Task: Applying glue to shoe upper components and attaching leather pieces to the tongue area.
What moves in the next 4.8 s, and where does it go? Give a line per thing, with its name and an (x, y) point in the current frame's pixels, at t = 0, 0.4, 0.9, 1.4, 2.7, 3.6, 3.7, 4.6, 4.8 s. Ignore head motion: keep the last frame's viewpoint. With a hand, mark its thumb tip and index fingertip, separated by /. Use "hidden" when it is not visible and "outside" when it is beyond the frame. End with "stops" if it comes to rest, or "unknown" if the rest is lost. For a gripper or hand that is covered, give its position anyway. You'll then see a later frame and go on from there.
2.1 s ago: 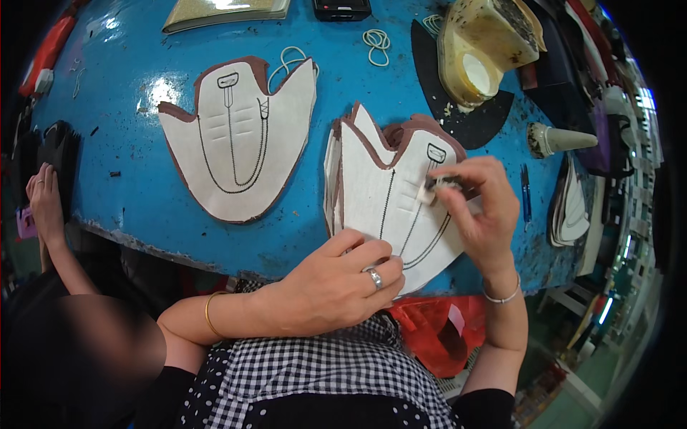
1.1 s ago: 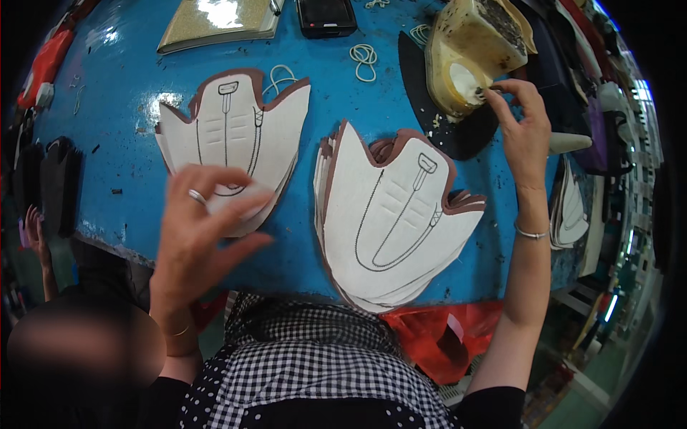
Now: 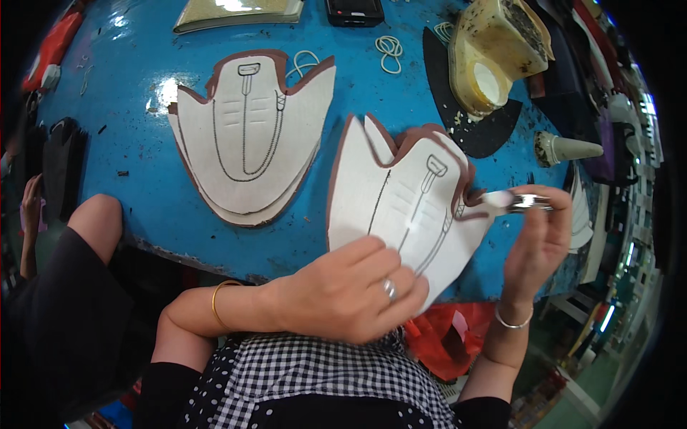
metal clip glue applicator: (515, 202) (463, 213) (449, 198) (512, 83) (456, 185) (448, 183) (454, 179) (511, 93) (518, 122)
white shoe upper: (408, 218) (257, 129) (257, 129) (257, 129) hidden hidden hidden hidden hidden
white shoe upper: hidden (418, 211) (418, 211) (410, 232) (255, 127) hidden hidden hidden hidden
white shoe upper: hidden hidden hidden hidden hidden (420, 219) (420, 219) (275, 145) (262, 121)
left hand: (390, 298)/(414, 278) (328, 270)/(353, 245) (375, 301)/(395, 279) (381, 292)/(411, 275) (383, 302)/(403, 276) (378, 305)/(401, 284) (378, 304)/(400, 283) (264, 204)/(285, 182) (318, 251)/(337, 229)
right hand: (525, 203)/(531, 191) (472, 214)/(481, 201) (453, 202)/(467, 192) (516, 85)/(520, 81) (455, 197)/(469, 185) (446, 198)/(458, 186) (450, 190)/(463, 178) (514, 93)/(519, 92) (524, 125)/(523, 120)

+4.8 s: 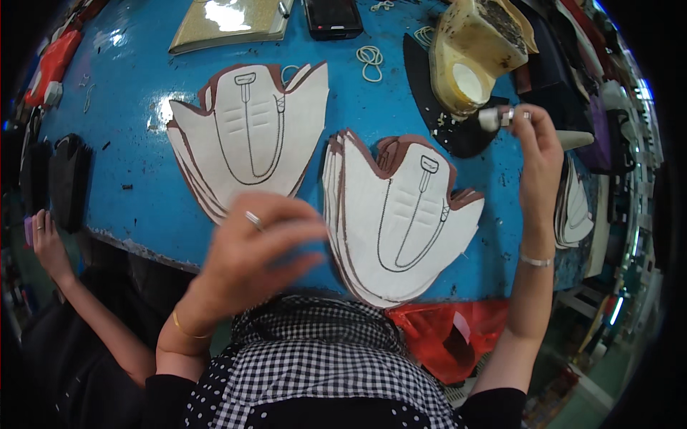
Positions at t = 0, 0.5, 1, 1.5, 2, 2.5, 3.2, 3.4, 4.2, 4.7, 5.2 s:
metal clip glue applicator: (500, 117) (440, 181) (502, 193) (427, 201) (477, 168) (492, 83) (418, 232) (433, 194) (420, 225) (409, 246) (486, 83)
white shoe upper: (410, 220) (410, 220) (385, 251) (251, 141) (251, 141) hidden hidden hidden hidden hidden hidden
white shoe upper: hidden hidden (431, 176) (431, 176) (405, 221) (253, 132) (234, 136) (234, 136) hidden hidden hidden
white shoe upper: hidden hidden hidden hidden hidden hidden hidden hidden (393, 226) (393, 226) (312, 197)
left hand: (309, 255)/(323, 233) (373, 305)/(390, 283) (358, 303)/(384, 288) (372, 303)/(392, 272) (365, 294)/(389, 271) (266, 209)/(281, 181) (379, 313)/(393, 289) (378, 310)/(392, 290) (344, 297)/(366, 266) (375, 303)/(391, 283) (286, 255)/(313, 247)
right hand: (507, 119)/(505, 115) (442, 193)/(449, 180) (508, 195)/(512, 182) (429, 203)/(436, 191) (476, 170)/(485, 156) (493, 85)/(499, 80) (421, 235)/(428, 220) (429, 209)/(438, 192) (422, 230)/(429, 216) (417, 243)/(424, 228) (490, 82)/(497, 77)

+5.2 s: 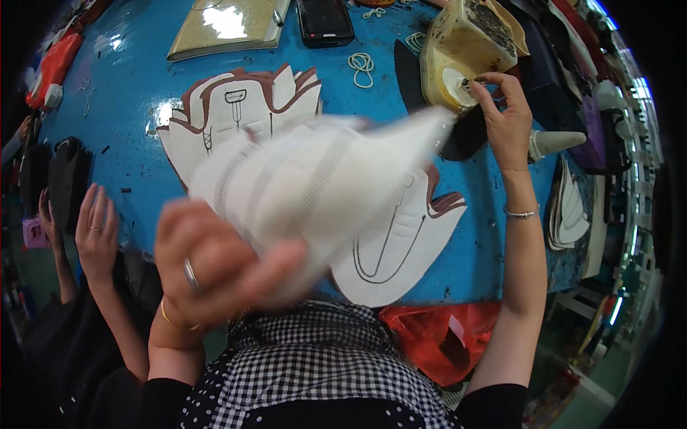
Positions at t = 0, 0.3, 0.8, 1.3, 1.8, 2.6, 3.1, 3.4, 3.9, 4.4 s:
metal clip glue applicator: (472, 85) (485, 116) (414, 193) (491, 191) (403, 216) (478, 84) (455, 153) (402, 206) (428, 216) (425, 208)
white shoe upper: (301, 198) (239, 154) (239, 154) (239, 154) hidden hidden hidden hidden hidden hidden
white shoe upper: (395, 241) (395, 241) (395, 241) (369, 256) (234, 157) (234, 157) hidden hidden hidden hidden
white shoe upper: hidden hidden hidden (403, 173) (403, 173) (381, 257) (226, 135) (226, 135) (226, 135) hidden
white shoe upper: hidden hidden hidden hidden hidden (381, 221) (381, 221) (381, 221) (377, 224) (236, 152)
left hand: (277, 254)/(301, 245) (302, 272)/(310, 240) (364, 308)/(374, 287) (353, 317)/(379, 307) (361, 306)/(376, 280) (366, 315)/(385, 304) (322, 285)/(330, 259) (363, 306)/(377, 280) (362, 291)/(379, 275) (272, 232)/(276, 204)
right hand: (477, 84)/(483, 78) (492, 122)/(493, 118) (413, 206)/(422, 192) (491, 196)/(499, 182) (409, 218)/(415, 206) (484, 85)/(489, 83) (466, 151)/(467, 142) (408, 208)/(416, 196) (424, 227)/(433, 213) (432, 209)/(437, 197)

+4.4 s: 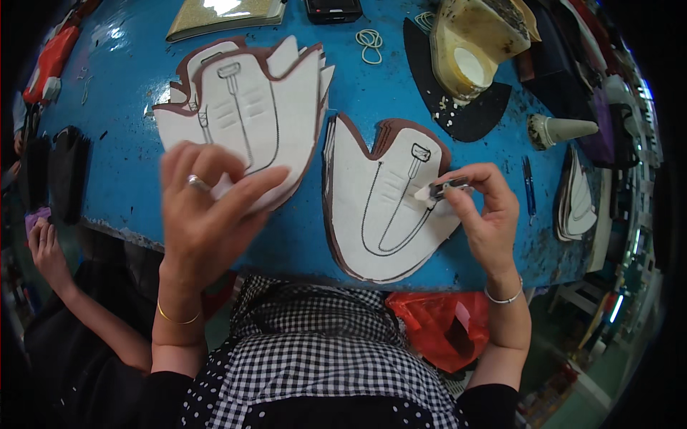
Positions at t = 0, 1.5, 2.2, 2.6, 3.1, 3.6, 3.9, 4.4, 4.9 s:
metal clip glue applicator: (440, 191) (489, 110) (417, 192) (477, 186) (436, 194) (421, 167) (466, 144) (497, 83) (417, 185)
white shoe upper: (395, 204) (241, 127) (241, 131) (241, 131) hidden hidden hidden hidden hidden
white shoe upper: hidden (394, 201) (394, 201) (380, 233) (238, 115) (238, 115) (238, 115) hidden hidden
white shoe upper: hidden hidden hidden (394, 203) (394, 203) (394, 203) (385, 212) (247, 118) (247, 118)
left hand: (278, 213)/(284, 182) (251, 200)/(252, 177) (366, 283)/(381, 264) (359, 296)/(380, 282) (281, 225)/(286, 203) (369, 283)/(385, 262) (376, 270)/(395, 255) (284, 193)/(297, 161) (368, 287)/(382, 263)
right hand: (447, 193)/(453, 181) (501, 108)/(499, 102) (422, 198)/(430, 186) (489, 185)/(492, 176) (441, 195)/(448, 185) (421, 180)/(430, 166) (473, 143)/(477, 132) (505, 84)/(508, 82) (419, 189)/(426, 177)

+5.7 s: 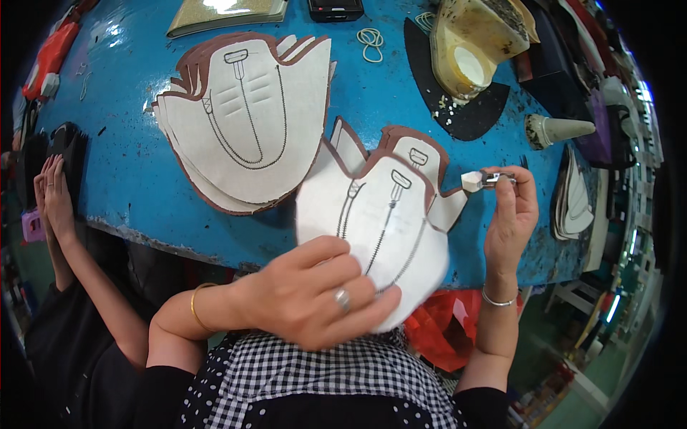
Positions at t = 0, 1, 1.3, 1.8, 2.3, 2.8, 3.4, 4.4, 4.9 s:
metal clip glue applicator: (486, 180) (420, 189) (476, 147) (493, 72) (402, 198) (407, 208) (492, 96) (495, 92) (495, 92)
stack of white shoe uppers: hidden hidden hidden hidden hidden hidden (240, 124) (223, 120) (246, 102)
white shoe upper: (376, 234) (321, 139) (321, 139) (321, 139) (321, 139) (321, 139) (321, 139) hidden hidden
white shoe upper: (416, 159) (416, 159) (392, 206) (243, 99) (228, 112) (228, 112) (228, 112) hidden hidden
white shoe upper: hidden hidden hidden (387, 204) (387, 204) (387, 204) (380, 244) hidden hidden
left hand: (353, 302)/(381, 290) (365, 281)/(380, 260) (369, 269)/(389, 250) (260, 199)/(273, 176) (352, 282)/(363, 262) (350, 270)/(370, 251) (363, 308)/(389, 324) (165, 116)/(187, 106) (212, 108)/(193, 70)
right hand: (495, 179)/(497, 169) (419, 198)/(429, 186) (482, 151)/(486, 141) (493, 76)/(501, 72) (411, 199)/(420, 187) (417, 208)/(426, 195) (494, 113)/(504, 101) (293, 146)/(322, 95) (294, 138)/(324, 86)

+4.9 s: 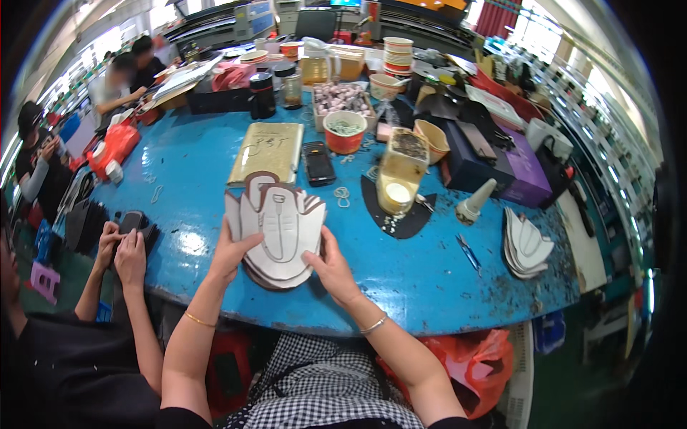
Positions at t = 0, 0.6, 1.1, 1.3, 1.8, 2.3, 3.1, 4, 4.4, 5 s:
red plastic bag: (464, 365) (464, 365) (457, 371) (459, 373) (451, 379) (456, 372) (446, 365) (508, 356) (460, 373) (478, 394)
banded bundle of brown leather pieces: hidden hidden hidden hidden hidden hidden hidden (451, 385) (244, 246) (231, 134)
stack of white shoe uppers: (277, 233) (371, 281) (577, 276) (566, 287) (557, 288) stops
left hand: (259, 233)/(245, 211) (341, 313)/(330, 262) (380, 364)/(390, 355) (389, 373)/(390, 366) (403, 377)/(429, 368) (421, 400)/(427, 395) (430, 400)/(435, 389) (444, 372)/(454, 352) (212, 225)/(235, 219) (227, 147)/(215, 132)
right hand: (304, 252)/(318, 226) (390, 310)/(387, 281) (576, 287)/(576, 281) (570, 288)/(571, 286) (556, 320)/(552, 318) (483, 370)/(490, 356) (463, 341)/(465, 336) (463, 422)/(473, 375) (458, 359)/(458, 357) (474, 420)/(470, 414)

